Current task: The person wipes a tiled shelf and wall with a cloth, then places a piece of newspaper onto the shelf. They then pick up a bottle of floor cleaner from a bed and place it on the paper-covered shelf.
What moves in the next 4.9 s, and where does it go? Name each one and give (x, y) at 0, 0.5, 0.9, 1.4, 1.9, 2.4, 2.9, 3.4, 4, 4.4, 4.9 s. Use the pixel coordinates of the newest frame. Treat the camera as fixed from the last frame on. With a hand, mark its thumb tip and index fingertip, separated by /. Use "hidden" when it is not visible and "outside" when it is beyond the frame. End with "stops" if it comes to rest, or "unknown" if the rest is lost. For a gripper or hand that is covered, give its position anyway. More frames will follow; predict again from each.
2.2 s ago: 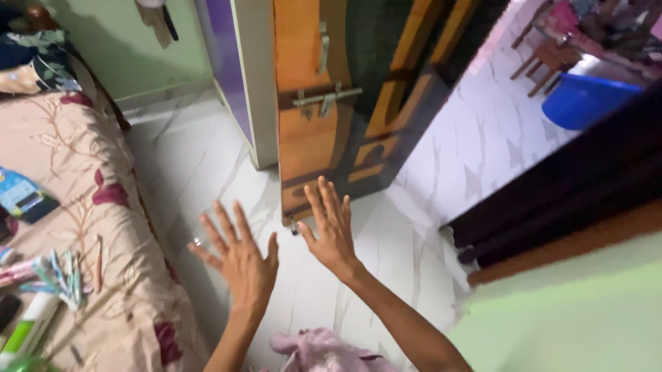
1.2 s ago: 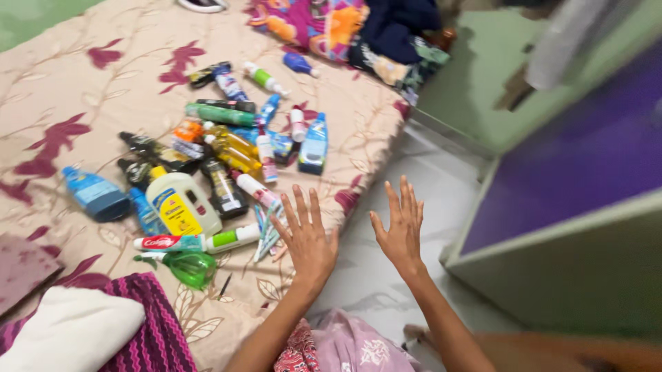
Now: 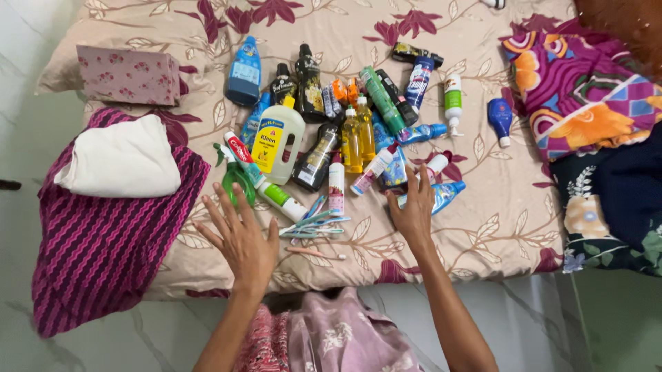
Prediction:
Kleen floor cleaner bottle with yellow cap: (277, 142) (277, 142) (277, 142) (277, 142) (275, 140) (271, 136) (276, 132) (186, 247) outside outside outside
left hand: (274, 222)/(232, 185) (277, 193)/(241, 151) (236, 175)/(199, 137) (211, 155)/(177, 118) (208, 152)/(173, 113) (208, 170)/(175, 130) (225, 200)/(178, 164) (206, 290)/(198, 263) outside outside outside
right hand: (388, 195)/(410, 167) (367, 177)/(385, 152) (308, 161)/(316, 151) (293, 150)/(314, 146) (289, 149)/(299, 148) (285, 147)/(292, 148) (298, 141)/(307, 135) (231, 222)/(230, 215) outside outside outside

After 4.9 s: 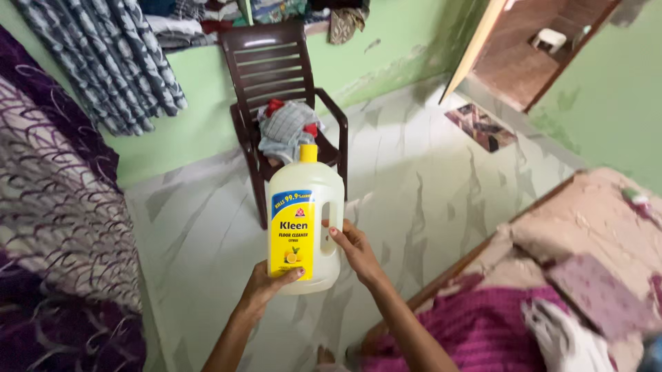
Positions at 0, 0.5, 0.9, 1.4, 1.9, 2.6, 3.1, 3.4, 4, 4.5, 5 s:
Kleen floor cleaner bottle with yellow cap: (305, 224) (337, 118) (371, 56) (447, 28) (494, 9) outside outside outside outside outside outside
left hand: (300, 274)/(298, 265) (332, 166)/(328, 166) (361, 97)/(361, 98) (432, 65)/(432, 67) (476, 45)/(475, 48) (520, 11)/(519, 16) outside outside outside outside outside
right hand: (330, 232)/(321, 227) (358, 135)/(349, 137) (384, 91)/(377, 96) (450, 67)/(445, 70) (497, 37)/(492, 42) (537, 15)/(532, 21) outside outside outside outside outside

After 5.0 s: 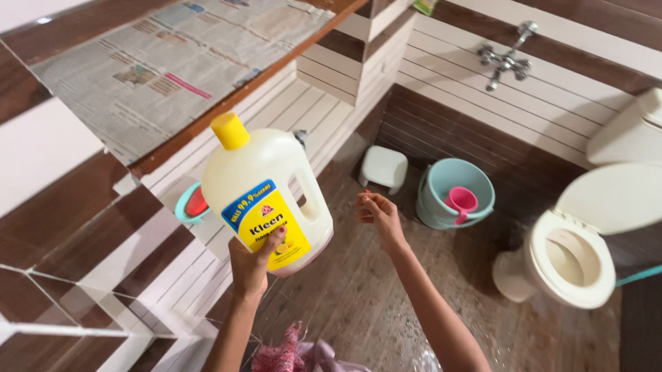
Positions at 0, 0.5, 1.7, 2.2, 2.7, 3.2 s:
Kleen floor cleaner bottle with yellow cap: (268, 199) (160, 68) (155, 19) outside (137, 11) (137, 3)
black and white checked cloth: (301, 137) (301, 137) (303, 163) (275, 15) (170, 48) (160, 40)
left hand: (279, 233)/(272, 219) (198, 108)/(171, 95) (194, 52)/(180, 47) (198, 38)/(120, 10) (184, 71)/(165, 56) (189, 64)/(170, 49)
right hand: (367, 198)/(359, 196) (315, 157)/(313, 157) (289, 150)/(287, 153) outside (204, 35)/outside (191, 29)/outside

